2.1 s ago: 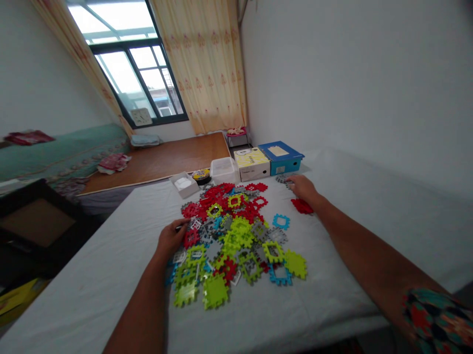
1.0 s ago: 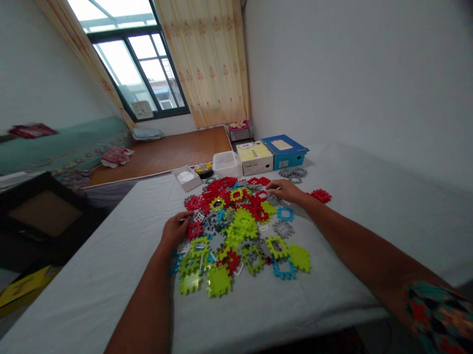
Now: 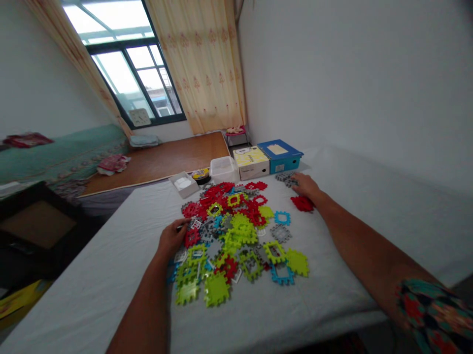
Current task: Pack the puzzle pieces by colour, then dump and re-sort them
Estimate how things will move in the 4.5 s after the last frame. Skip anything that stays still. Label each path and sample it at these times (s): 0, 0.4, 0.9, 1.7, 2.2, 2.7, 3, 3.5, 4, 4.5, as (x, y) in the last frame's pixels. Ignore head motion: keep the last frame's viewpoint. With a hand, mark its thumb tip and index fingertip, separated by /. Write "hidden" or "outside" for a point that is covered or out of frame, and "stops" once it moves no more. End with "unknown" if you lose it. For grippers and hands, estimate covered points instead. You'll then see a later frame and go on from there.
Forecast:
grey puzzle piece: (281, 234) (279, 234) (279, 234) (304, 181) hidden hidden hidden hidden hidden hidden
solid grey puzzle piece: hidden hidden hidden hidden hidden hidden hidden hidden (236, 211) (309, 183)
right hand: (293, 186)/(290, 178) (285, 238)/(272, 230) (287, 240)/(277, 228) (306, 179)/(310, 181) (295, 179)/(296, 180) (260, 209)/(255, 203) (243, 231)/(236, 219) (234, 225)/(224, 223) (243, 208)/(243, 207) (312, 180)/(313, 180)

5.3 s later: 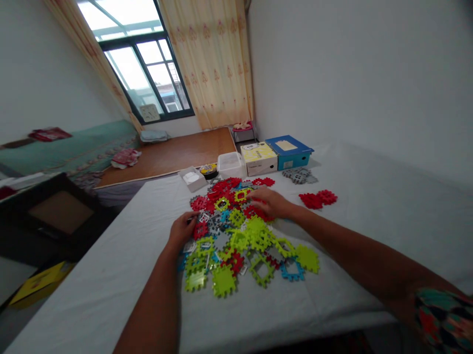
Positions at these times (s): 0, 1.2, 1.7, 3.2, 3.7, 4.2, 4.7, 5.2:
grey puzzle piece: hidden hidden hidden (249, 200) (254, 204) (318, 174) hidden hidden
right hand: (255, 203)/(248, 199) (320, 174)/(320, 175) (295, 175)/(293, 173) (252, 207)/(250, 203) (259, 204)/(257, 204) (319, 170)/(320, 171) (293, 178)/(290, 176) (266, 213)/(261, 209)

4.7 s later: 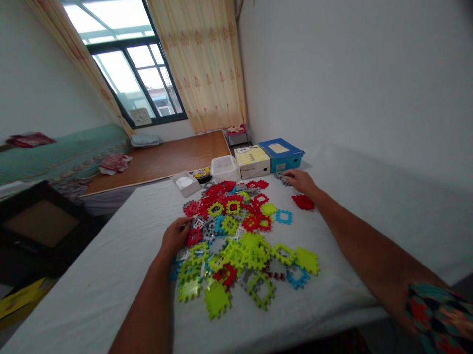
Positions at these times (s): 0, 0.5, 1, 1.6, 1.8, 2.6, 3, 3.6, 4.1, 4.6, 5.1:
red square frame piece: (252, 223) (252, 223) (252, 223) (252, 223) (252, 223) (268, 215) (317, 213) (321, 219) (323, 225) stops
right hand: (286, 180)/(283, 179) (260, 216)/(255, 212) (267, 194)/(268, 192) (306, 193)/(305, 188) (277, 216)/(272, 209) (276, 216)/(272, 211) (314, 212)/(318, 211) (320, 219)/(317, 217) (318, 208)/(322, 210) (316, 208)/(318, 206) (314, 202)/(315, 201)

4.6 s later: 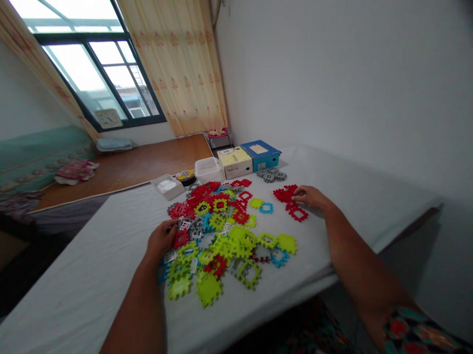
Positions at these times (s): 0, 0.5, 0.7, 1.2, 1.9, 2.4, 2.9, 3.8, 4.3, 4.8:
red square frame piece: (298, 213) (298, 213) (298, 213) (298, 213) (299, 212) (289, 203) stops
right hand: (293, 199)/(294, 198) (291, 195)/(292, 194) (286, 189)/(286, 189) (288, 202)/(293, 187) (300, 220)/(294, 207) (281, 196)/(283, 192) (270, 199)/(269, 191) (293, 209)/(287, 203) (294, 216)/(291, 218) (263, 213)/(261, 214)

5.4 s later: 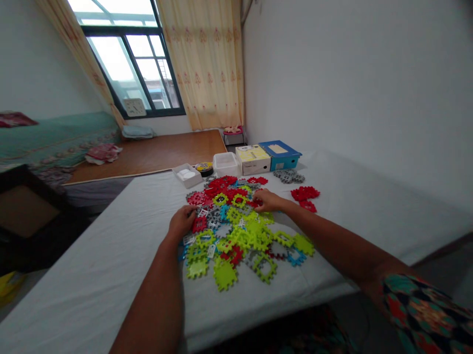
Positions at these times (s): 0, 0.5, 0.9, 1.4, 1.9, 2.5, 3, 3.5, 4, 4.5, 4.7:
small red puzzle piece: (255, 204) (262, 199) (299, 189) (321, 200) (319, 205) hidden hidden hidden hidden hidden hidden
red triangle piece: hidden hidden (261, 203) (261, 203) (262, 203) (284, 194) (323, 202) stops
solid lime square piece: (304, 245) (304, 245) (304, 245) (304, 245) (304, 245) (304, 245) (304, 245) (304, 245) (304, 245) (281, 232) hidden
blue square frame piece: (296, 257) (296, 257) (296, 257) (296, 257) (296, 257) (296, 257) (296, 257) (296, 257) (296, 257) (272, 238) (264, 232)
lime square frame piece: (284, 238) (284, 238) (284, 238) (284, 238) (284, 238) (284, 238) (284, 238) (284, 238) (284, 238) (266, 219) (261, 214)
right hand: (258, 210)/(254, 203) (264, 203)/(263, 198) (296, 193)/(292, 187) (319, 203)/(320, 200) (268, 204)/(267, 200) (287, 199)/(283, 195) (334, 204)/(324, 195) (320, 203)/(323, 199) (309, 212)/(304, 202) (277, 249)/(268, 223) (259, 227)/(254, 207)

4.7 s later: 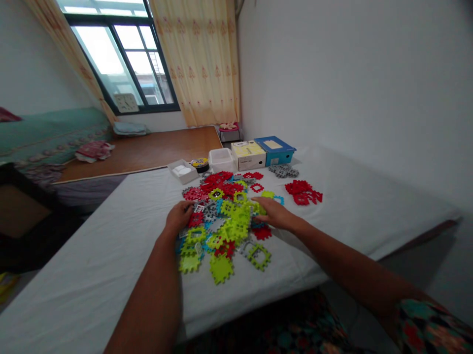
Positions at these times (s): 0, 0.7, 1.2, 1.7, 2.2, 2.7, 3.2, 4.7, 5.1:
solid grey square piece: (271, 240) (271, 240) (258, 216) (272, 202) (290, 168) hidden hidden hidden hidden
right hand: (254, 220)/(248, 200) (250, 254)/(245, 255) (262, 227)/(250, 213) (276, 208)/(269, 206) (289, 169)/(290, 164) (261, 177)/(258, 176) (245, 192)/(242, 191) (252, 185)/(250, 184) (295, 166)/(295, 166)

